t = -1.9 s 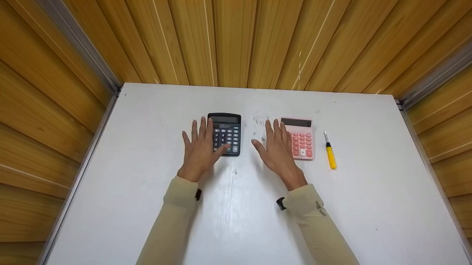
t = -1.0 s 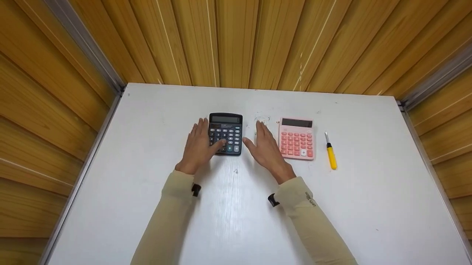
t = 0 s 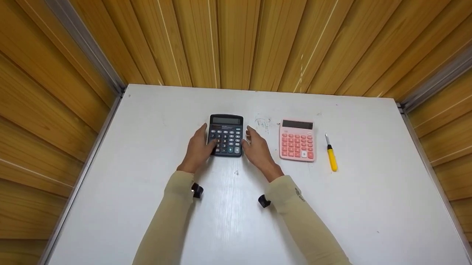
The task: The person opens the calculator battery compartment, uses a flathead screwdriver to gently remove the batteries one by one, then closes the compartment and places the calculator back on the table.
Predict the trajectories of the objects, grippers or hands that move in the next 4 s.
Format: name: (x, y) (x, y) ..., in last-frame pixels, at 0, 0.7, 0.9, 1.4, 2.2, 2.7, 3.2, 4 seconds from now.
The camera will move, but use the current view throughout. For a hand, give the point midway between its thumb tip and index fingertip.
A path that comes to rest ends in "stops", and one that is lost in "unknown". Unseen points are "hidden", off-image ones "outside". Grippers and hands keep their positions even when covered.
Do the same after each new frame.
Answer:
black calculator: (226, 135) (225, 135) (226, 135) (225, 137) (225, 141) (226, 145) (227, 151) (231, 159)
left hand: (214, 133) (216, 135) (215, 135) (215, 137) (212, 142) (212, 146) (214, 151) (218, 160)
right hand: (249, 135) (247, 135) (246, 135) (246, 137) (246, 141) (247, 145) (248, 151) (253, 159)

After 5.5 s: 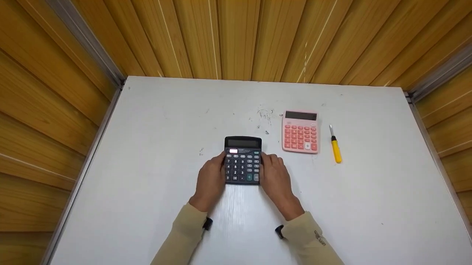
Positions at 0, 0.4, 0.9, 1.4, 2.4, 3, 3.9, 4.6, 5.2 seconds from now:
black calculator: (243, 160) (243, 160) (246, 164) (248, 166) (249, 163) (251, 166) (252, 162) (261, 165) (267, 165)
left hand: (230, 160) (226, 165) (231, 169) (233, 169) (237, 163) (243, 165) (252, 168) (257, 174) (258, 176)
right hand: (265, 160) (265, 162) (270, 167) (272, 170) (264, 167) (260, 167) (257, 165) (271, 163) (281, 165)

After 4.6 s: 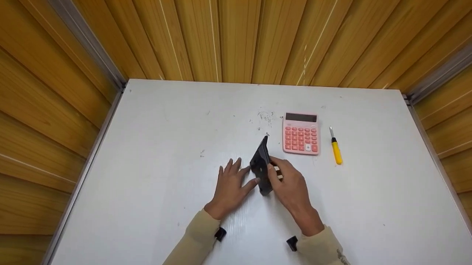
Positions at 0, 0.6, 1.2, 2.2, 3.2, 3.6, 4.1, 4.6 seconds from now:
black calculator: (262, 166) (268, 166) (269, 172) (264, 177) stops
right hand: (272, 164) (282, 166) (290, 176) (285, 183) (285, 180) (285, 180) (283, 177) (283, 176)

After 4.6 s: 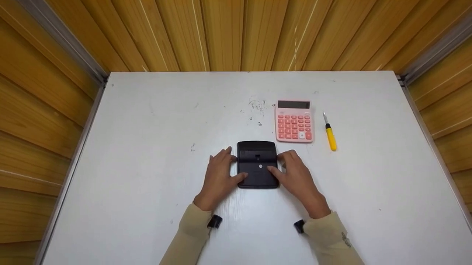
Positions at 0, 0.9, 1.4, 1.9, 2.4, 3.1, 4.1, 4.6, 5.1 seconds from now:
left hand: (245, 169) (247, 158) stops
right hand: (277, 166) (265, 156) (262, 156) (261, 155) (262, 156) (262, 156) (261, 154) (262, 155) (260, 158)

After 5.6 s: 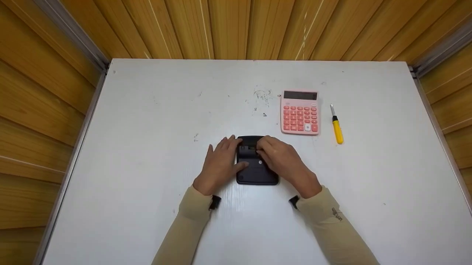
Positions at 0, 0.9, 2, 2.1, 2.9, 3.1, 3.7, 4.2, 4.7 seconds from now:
black battery cover: (255, 145) (272, 144) (292, 155) stops
right hand: (262, 153) (279, 152) (299, 161) (298, 162) (297, 164) (297, 165) (298, 164) (295, 162) (306, 150)

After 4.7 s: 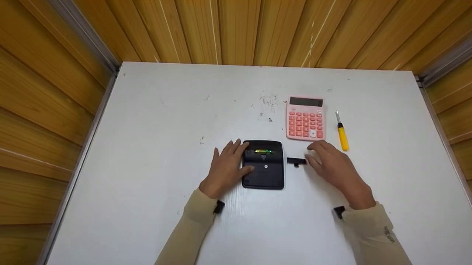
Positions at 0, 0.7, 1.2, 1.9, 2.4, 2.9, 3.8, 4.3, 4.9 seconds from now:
yellow-handled screwdriver: (341, 132) (341, 132) (342, 132) (341, 132) (343, 130) (341, 131) (342, 132) (344, 134) (325, 140)
right hand: (311, 156) (331, 142) (344, 135) (345, 136) (347, 135) (350, 139) (351, 140) (353, 141) (333, 147)

